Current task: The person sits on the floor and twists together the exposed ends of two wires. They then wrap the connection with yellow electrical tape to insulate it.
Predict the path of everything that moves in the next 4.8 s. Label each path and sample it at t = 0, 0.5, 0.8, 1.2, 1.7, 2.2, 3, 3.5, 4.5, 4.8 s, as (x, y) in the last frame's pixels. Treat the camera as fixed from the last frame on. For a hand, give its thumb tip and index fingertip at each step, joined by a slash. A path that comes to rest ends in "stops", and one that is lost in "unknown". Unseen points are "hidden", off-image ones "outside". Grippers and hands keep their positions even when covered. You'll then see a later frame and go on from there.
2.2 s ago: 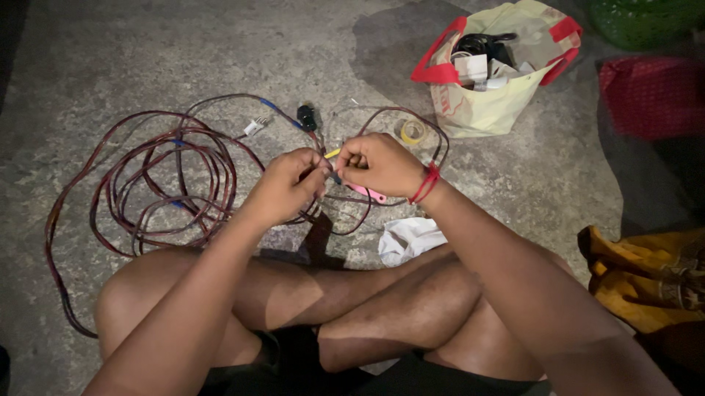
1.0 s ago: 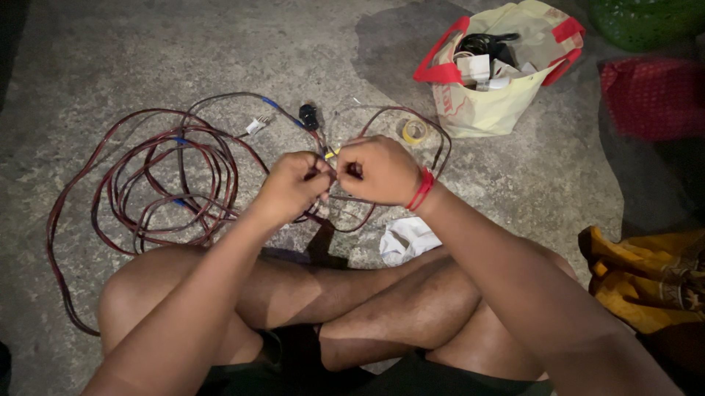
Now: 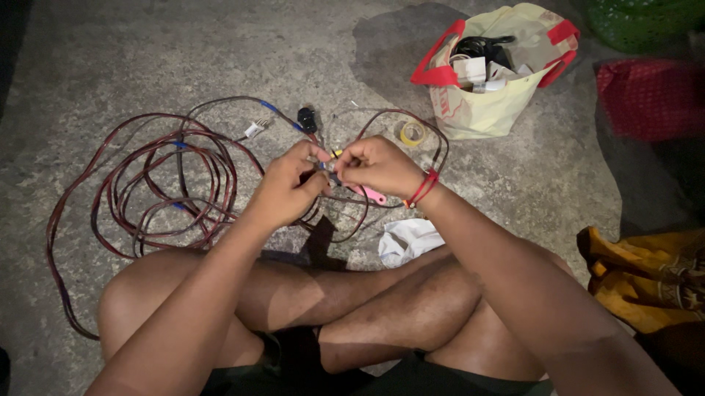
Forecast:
red and black electrical cable: (332, 172) (335, 175) (330, 165) (331, 170) (340, 175) (340, 180) (345, 184) stops
left hand: (321, 178)/(324, 167) (325, 191)/(327, 167) (311, 173)/(315, 164) (314, 176)/(321, 172) (326, 185)/(331, 165) (325, 188)/(330, 176) (331, 192)/(333, 184) (328, 187)/(335, 156) (334, 184)/(333, 183) (335, 193)/(335, 183)
right hand: (343, 176)/(339, 177) (347, 173)/(345, 178) (353, 164)/(344, 163) (364, 163)/(350, 149) (361, 175)/(350, 174) (360, 178)/(351, 176) (362, 181)/(352, 178) (355, 180)/(347, 178) (352, 183)/(346, 183) (353, 181)/(354, 185)

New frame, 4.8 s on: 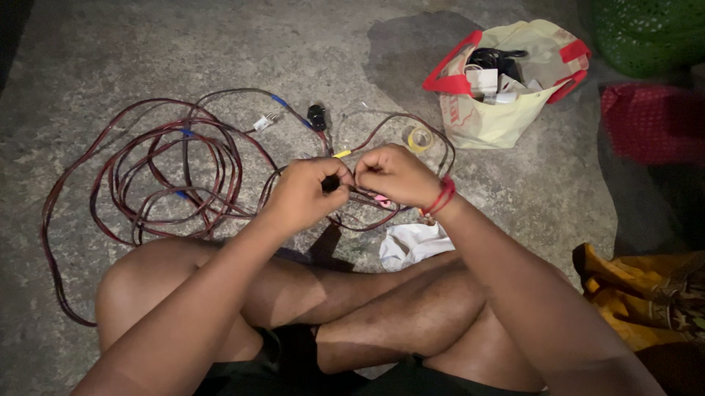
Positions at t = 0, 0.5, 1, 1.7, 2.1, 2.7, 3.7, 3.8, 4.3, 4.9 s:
right hand: (362, 180)/(362, 184) (358, 178)/(361, 178) (363, 186)/(360, 189) (358, 196)/(358, 189) (355, 189)/(357, 182) (359, 184)/(353, 173) (357, 187)/(357, 184) (360, 181)/(359, 183) (362, 178)/(358, 174) (361, 182)/(357, 184)

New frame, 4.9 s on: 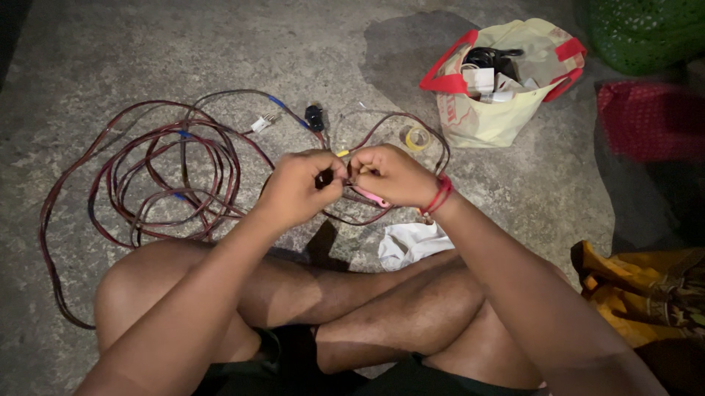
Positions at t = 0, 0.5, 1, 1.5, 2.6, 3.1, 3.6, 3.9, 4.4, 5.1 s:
left hand: (339, 183)/(339, 173) (338, 176)/(344, 176) (342, 182)/(339, 186) (341, 182)/(340, 174) (337, 192)/(331, 184) (332, 179)/(339, 188) (333, 182)/(338, 188) (342, 189)/(341, 185) (336, 178)/(338, 185) (336, 198)/(333, 193)
right hand: (359, 181)/(355, 183) (355, 180)/(352, 176) (354, 181)/(354, 180) (356, 180)/(354, 183) (346, 186)/(350, 180) (342, 184)/(347, 173) (352, 188)/(352, 180) stops

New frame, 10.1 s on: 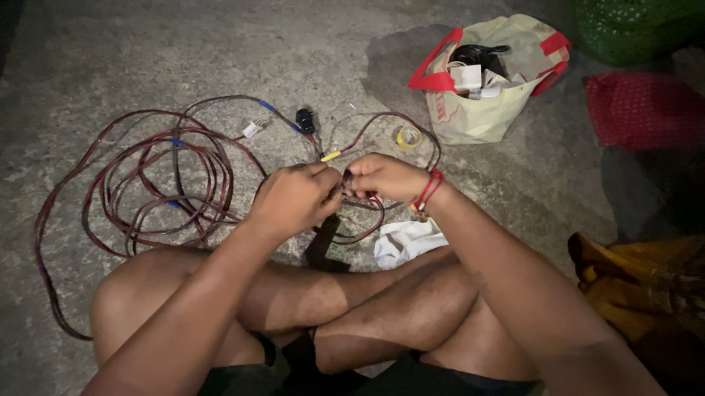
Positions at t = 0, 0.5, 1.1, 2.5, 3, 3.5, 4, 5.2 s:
red and black electrical cable: (343, 189) (342, 190) (338, 192) (336, 184) (330, 174) (333, 180) (335, 179) (345, 183)
left hand: (338, 195)/(330, 183) (335, 191)/(330, 184) (331, 193)/(328, 181) (331, 183)/(326, 176) (318, 174)/(322, 164) (327, 183)/(323, 175) (327, 180)/(326, 173) (339, 188)/(336, 182)
right hand: (350, 186)/(353, 195) (354, 193)/(350, 187) (344, 187)/(348, 181) (343, 183)/(349, 173) (343, 175)/(341, 170) (342, 178)/(343, 174) (343, 176)/(343, 173) (353, 188)/(352, 182)

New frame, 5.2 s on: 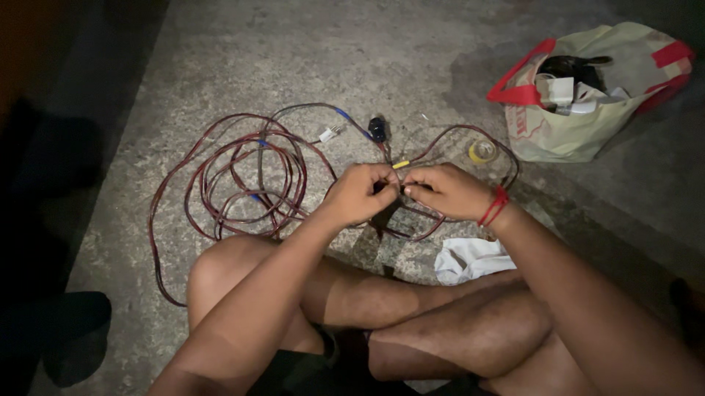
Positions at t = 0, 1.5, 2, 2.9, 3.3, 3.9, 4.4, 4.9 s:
red and black electrical cable: (401, 188) (401, 178) (397, 179) (393, 178) (393, 177) (400, 176) (398, 170) (395, 171)
left hand: (395, 192)/(392, 186) (382, 190)/(396, 172) (383, 185)/(387, 179) (382, 182)/(383, 180) (381, 179)/(383, 178) (392, 185)/(395, 166) (383, 176)/(389, 172) (379, 176)/(391, 172)
right hand: (408, 193)/(407, 188) (422, 190)/(411, 187) (431, 177)/(415, 169) (409, 175)/(407, 174) (409, 173)/(408, 172) (406, 177)/(404, 179) (419, 176)/(403, 172) (415, 174)/(400, 167)

